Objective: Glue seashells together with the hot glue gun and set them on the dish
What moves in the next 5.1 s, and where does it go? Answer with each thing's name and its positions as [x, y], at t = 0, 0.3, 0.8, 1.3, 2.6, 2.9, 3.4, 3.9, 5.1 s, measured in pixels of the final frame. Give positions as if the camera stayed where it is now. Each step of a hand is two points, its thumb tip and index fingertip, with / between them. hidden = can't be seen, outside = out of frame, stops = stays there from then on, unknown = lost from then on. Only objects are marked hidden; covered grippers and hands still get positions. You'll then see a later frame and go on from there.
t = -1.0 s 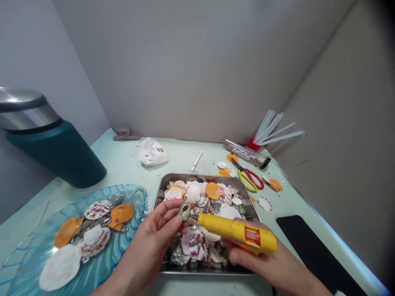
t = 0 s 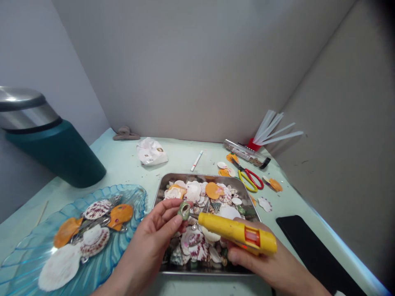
yellow hot glue gun: [236, 233] [235, 233] [235, 230] [221, 206] [222, 208] [219, 212] [220, 217] [217, 220] [234, 219]
small green spiral seashell: [185, 211] [184, 210] [185, 211] [181, 210] [186, 215] [189, 217] [190, 220] [190, 223] [175, 203]
left hand: [187, 214]/[182, 202] [186, 214]/[182, 202] [187, 214]/[182, 203] [179, 213]/[176, 202] [179, 214]/[185, 208] [183, 216]/[186, 209] [187, 216]/[190, 211] [192, 222]/[191, 214] [172, 206]/[173, 198]
right hand: [227, 252]/[223, 245] [227, 251]/[224, 243] [228, 249]/[223, 241] [213, 224]/[215, 221] [198, 222]/[200, 208] [196, 223]/[198, 209] [198, 224]/[200, 210] [198, 222]/[199, 214] [216, 233]/[218, 230]

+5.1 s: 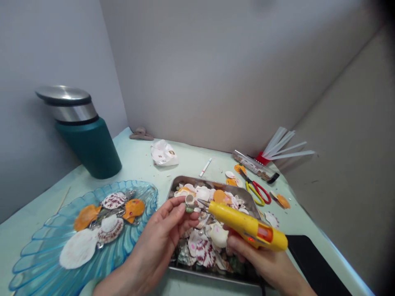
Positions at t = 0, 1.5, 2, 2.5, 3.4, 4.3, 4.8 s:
yellow hot glue gun: [246, 226] [236, 237] [236, 237] [235, 239] [235, 238] [236, 240] [236, 242]
right hand: [228, 237]/[228, 235] [220, 239]/[224, 243] [221, 240]/[225, 243] [220, 242]/[223, 243] [220, 241]/[224, 242] [220, 243]/[224, 242] [219, 244]/[223, 244]

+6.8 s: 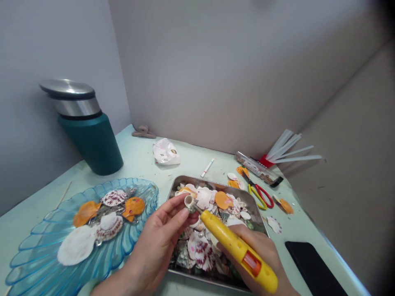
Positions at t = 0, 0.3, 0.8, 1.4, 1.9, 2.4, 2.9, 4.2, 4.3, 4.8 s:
left hand: [190, 206]/[191, 194] [190, 206]/[190, 193] [189, 206]/[189, 193] [189, 208]/[187, 193] [189, 206]/[187, 192] [192, 206]/[194, 195] [193, 208]/[197, 198] [196, 214]/[199, 201] stops
right hand: [222, 248]/[223, 243] [222, 250]/[223, 247] [222, 249]/[224, 246] [222, 249]/[226, 249] [223, 246]/[226, 248] [222, 245]/[226, 247] [221, 245]/[225, 247] [222, 246]/[227, 250] [223, 246]/[228, 250] [223, 247]/[231, 253]

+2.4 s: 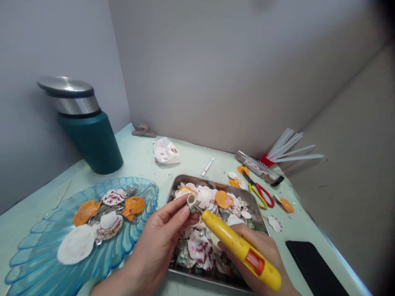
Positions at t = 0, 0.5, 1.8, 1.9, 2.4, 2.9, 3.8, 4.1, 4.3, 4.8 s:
left hand: [192, 205]/[194, 194] [193, 208]/[197, 197] [196, 213]/[199, 201] [196, 213]/[199, 201] [195, 214]/[197, 201] [194, 211]/[197, 198] [194, 210]/[195, 197] [193, 210]/[194, 197] stops

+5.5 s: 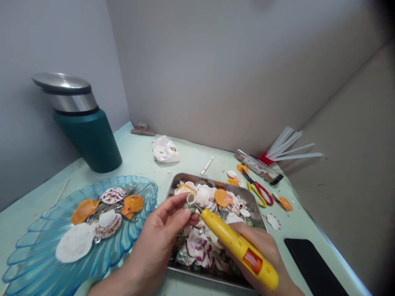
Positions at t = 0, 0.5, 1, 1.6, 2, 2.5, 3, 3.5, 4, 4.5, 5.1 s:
yellow hot glue gun: [238, 246] [238, 249] [236, 251] [238, 245] [239, 247] [239, 248] [240, 249] [241, 248] [241, 251] [242, 249] [250, 237]
left hand: [191, 208]/[189, 196] [192, 208]/[190, 196] [192, 208]/[189, 193] [191, 208]/[190, 195] [191, 209]/[188, 196] [192, 209]/[190, 197] [192, 209]/[195, 198] [192, 209]/[197, 201] [190, 208]/[193, 198] [192, 208]/[190, 194] [193, 212]/[190, 198]
right hand: [226, 245]/[226, 244] [227, 251]/[225, 245] [226, 253]/[222, 242] [227, 243]/[226, 241] [226, 245]/[227, 246] [224, 247]/[227, 247] [223, 248]/[226, 248] [221, 245]/[226, 246] [226, 247]/[227, 246] [226, 247]/[227, 246] [231, 234]/[233, 235]

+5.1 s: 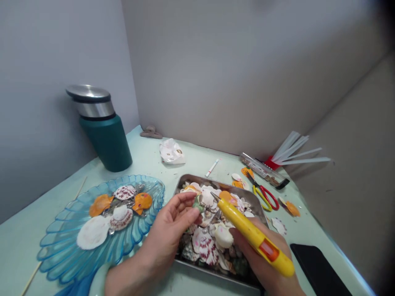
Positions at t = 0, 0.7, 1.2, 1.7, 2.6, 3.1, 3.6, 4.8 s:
yellow hot glue gun: [253, 235] [254, 234] [253, 236] [255, 233] [257, 228] [245, 224] [248, 233] [256, 235]
small green spiral seashell: [199, 205] [129, 195] [131, 222] stops
left hand: [200, 208]/[197, 197] [128, 201]/[129, 187] [125, 228]/[132, 213] [115, 211]/[121, 204] unknown
right hand: [235, 231]/[237, 233] [238, 235]/[237, 228] [238, 241]/[239, 227] unknown

